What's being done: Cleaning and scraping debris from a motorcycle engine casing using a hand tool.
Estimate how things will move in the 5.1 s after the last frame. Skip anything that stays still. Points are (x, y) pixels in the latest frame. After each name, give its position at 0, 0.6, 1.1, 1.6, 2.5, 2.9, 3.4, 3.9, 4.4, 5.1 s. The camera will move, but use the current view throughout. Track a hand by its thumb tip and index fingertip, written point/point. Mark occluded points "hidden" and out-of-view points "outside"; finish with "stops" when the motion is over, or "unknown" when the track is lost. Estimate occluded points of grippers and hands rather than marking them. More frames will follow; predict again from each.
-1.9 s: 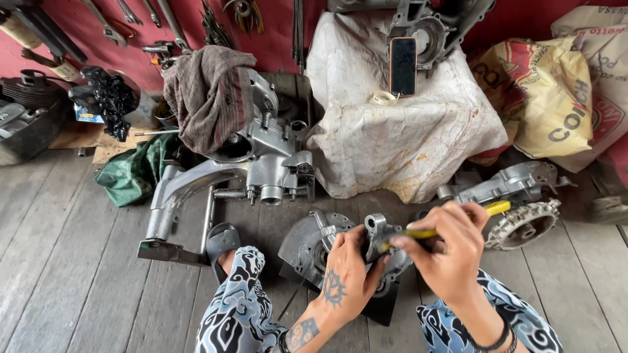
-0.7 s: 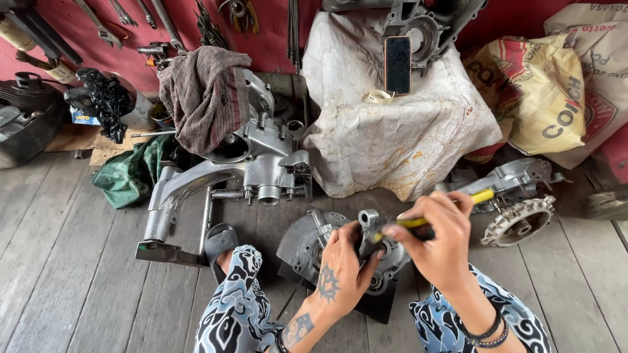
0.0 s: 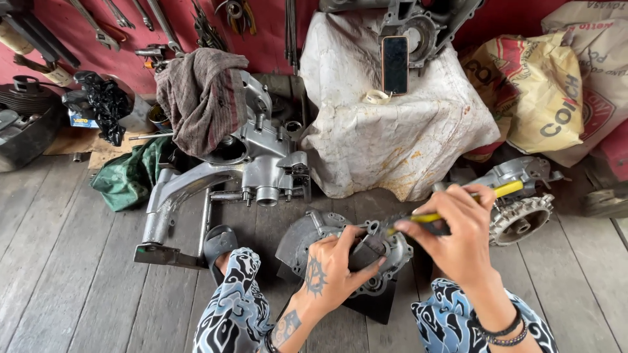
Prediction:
yellow-handled wire brush: (444, 212) (470, 207) (451, 243) (456, 234) (455, 234) (450, 239) (454, 233) (460, 228) (457, 231) (467, 230)
curved metal brake shoe: (368, 250) (368, 267) (374, 274) (376, 271) (377, 273) (375, 275) (376, 274) (376, 274) (374, 277) (370, 276)
left hand: (380, 260)/(365, 233) (383, 280)/(370, 252) (389, 289)/(371, 262) (387, 279)/(371, 257) (387, 278)/(371, 259) (390, 278)/(372, 260) (387, 277)/(370, 258) (387, 277)/(372, 258) (387, 279)/(370, 261) (385, 287)/(370, 264)
right hand: (391, 223)/(417, 222) (440, 209)/(451, 213) (421, 235)/(439, 264) (426, 221)/(434, 253) (424, 221)/(433, 252) (415, 229)/(424, 259) (424, 223)/(433, 251) (431, 215)/(444, 245) (424, 216)/(431, 244) (444, 218)/(460, 242)

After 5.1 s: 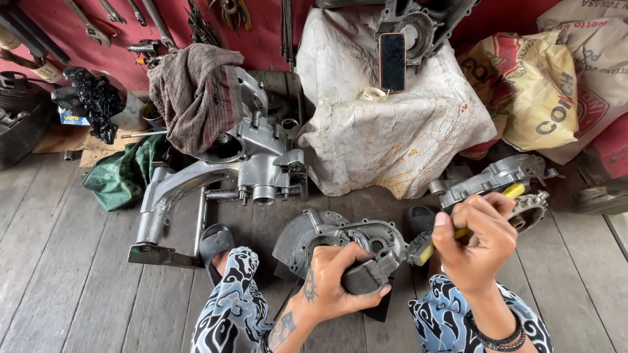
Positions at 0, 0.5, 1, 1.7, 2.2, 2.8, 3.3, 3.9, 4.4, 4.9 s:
yellow-handled wire brush: (464, 228) (456, 224) (454, 247) (452, 254) (453, 245) (442, 251) (429, 264) (417, 243) (417, 256) (422, 252)
curved metal brake shoe: (367, 276) (362, 270) (352, 299) (349, 299) (346, 304) (341, 310) (341, 317) (342, 316) (347, 311) (347, 323)
left hand: (382, 286)/(368, 263) (361, 270)/(362, 243) (361, 243)/(373, 282) (362, 245)/(375, 276) (365, 250)/(372, 287) (367, 265)/(370, 295) (373, 274)/(370, 316) (372, 273)/(374, 310) (372, 269)/(372, 309) (379, 287)/(383, 322)
right hand: (441, 216)/(457, 240) (439, 211)/(450, 230) (417, 241)/(420, 272) (411, 247)/(416, 277) (423, 239)/(428, 270) (418, 248)/(428, 277) (411, 269)/(440, 285) (403, 245)/(429, 250) (400, 260)/(426, 272) (407, 255)/(433, 266)

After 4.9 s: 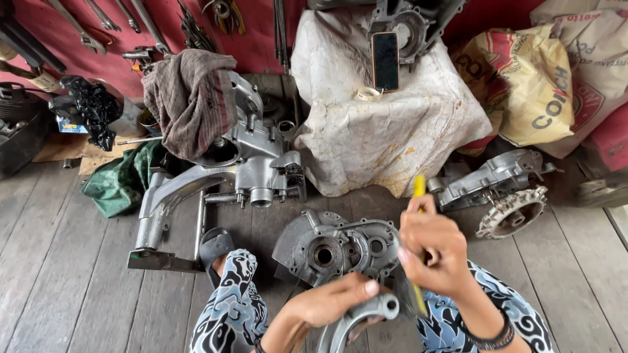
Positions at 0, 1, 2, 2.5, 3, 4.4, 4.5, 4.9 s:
yellow-handled wire brush: (417, 249) (402, 254) (386, 259) (386, 257) (387, 255) (441, 227) (448, 221) (452, 217)
curved metal brake shoe: (345, 322) (342, 316) (344, 320) (344, 317) (344, 315) (372, 276) (371, 277) (364, 279)
left hand: (376, 285)/(381, 320) (369, 277)/(372, 312) (372, 289)/(366, 317) (369, 285)/(365, 314) (372, 285)/(366, 315) (392, 284)/(367, 265) (389, 282)/(361, 267) (384, 281)/(352, 276)
right hand: (402, 252)/(428, 263) (391, 254)/(416, 257) (370, 259)/(394, 259) (371, 255)/(396, 258) (373, 253)/(396, 259) (412, 222)/(423, 246) (419, 216)/(432, 240) (418, 205)/(427, 232)

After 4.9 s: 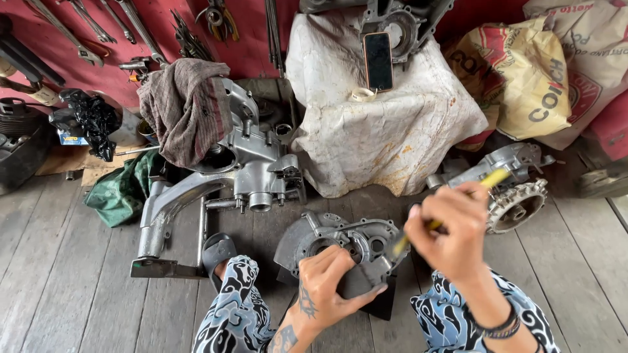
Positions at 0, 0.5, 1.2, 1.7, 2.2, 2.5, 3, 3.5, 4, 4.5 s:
yellow-handled wire brush: (444, 216) (463, 225) (437, 234) (429, 232) (443, 229) (455, 226) (447, 224) (446, 222) (442, 229) (442, 235)
curved metal brake shoe: (360, 280) (359, 297) (357, 297) (361, 292) (356, 293) (357, 296) (361, 295) (366, 291) (360, 288) (358, 287)
left hand: (380, 282)/(348, 278) (357, 249)/(372, 285) (352, 243)/(377, 278) (349, 241)/(370, 274) (349, 240)/(367, 277) (347, 238)/(370, 276) (346, 250)/(360, 269) (354, 263)/(347, 242) (366, 269)/(362, 247) (364, 274)/(367, 258)
right hand: (411, 205)/(421, 232) (434, 215)/(445, 246) (401, 229)/(409, 260) (394, 224)/(403, 255) (407, 217)/(413, 250) (421, 214)/(428, 245) (416, 208)/(423, 243) (415, 207)/(419, 240) (409, 224)/(415, 250) (401, 230)/(410, 263)

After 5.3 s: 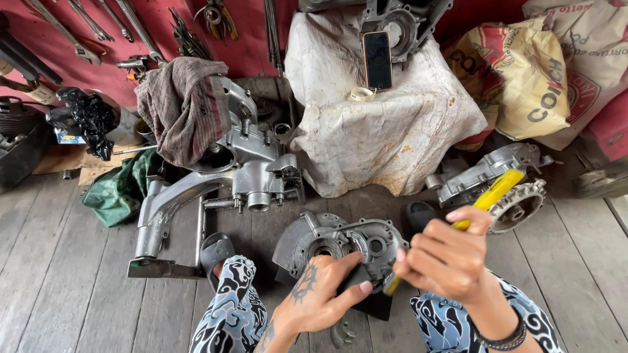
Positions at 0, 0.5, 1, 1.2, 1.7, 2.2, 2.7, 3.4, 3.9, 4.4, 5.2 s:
yellow-handled wire brush: (447, 237) (477, 219) (452, 240) (455, 239) (457, 237) (467, 232) (457, 241) (460, 242) (467, 237) (463, 240) (457, 238)
curved metal brake shoe: (353, 291) (354, 294) (356, 282) stops
left hand: (364, 286)/(360, 270) (363, 279)/(365, 274) (360, 277)/(359, 252) (360, 277)/(359, 253) (356, 274)/(357, 268) (367, 279)/(363, 255) (367, 283)/(361, 255) (368, 290)/(364, 265) (369, 291)/(363, 272) (365, 282)/(363, 262) (367, 284)/(364, 265)
right hand: (402, 236)/(412, 267) (436, 205)/(444, 238) (410, 230)/(412, 261) (418, 229)/(418, 257) (421, 225)/(431, 258) (428, 220)/(436, 255) (414, 235)/(417, 267) (419, 234)/(422, 270) (428, 226)/(427, 262) (423, 230)/(426, 261) (421, 229)/(429, 262)

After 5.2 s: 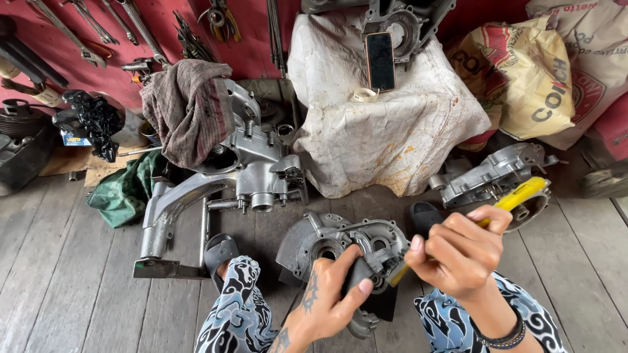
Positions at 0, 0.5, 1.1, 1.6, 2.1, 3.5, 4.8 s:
yellow-handled wire brush: (459, 236) (460, 233) (458, 230) (450, 236) (461, 224) (429, 236) (428, 232)
left hand: (368, 282)/(365, 264) (364, 277)/(363, 251) (364, 276)/(361, 245) (357, 276)/(360, 248) (348, 235)/(377, 265) (365, 252)/(377, 267) (368, 254)/(379, 269)
right hand: (423, 227)/(431, 260) (421, 224)/(425, 257) (425, 218)/(428, 249) (418, 229)/(416, 255) (434, 226)/(433, 239) (394, 235)/(403, 262) (401, 228)/(409, 255)

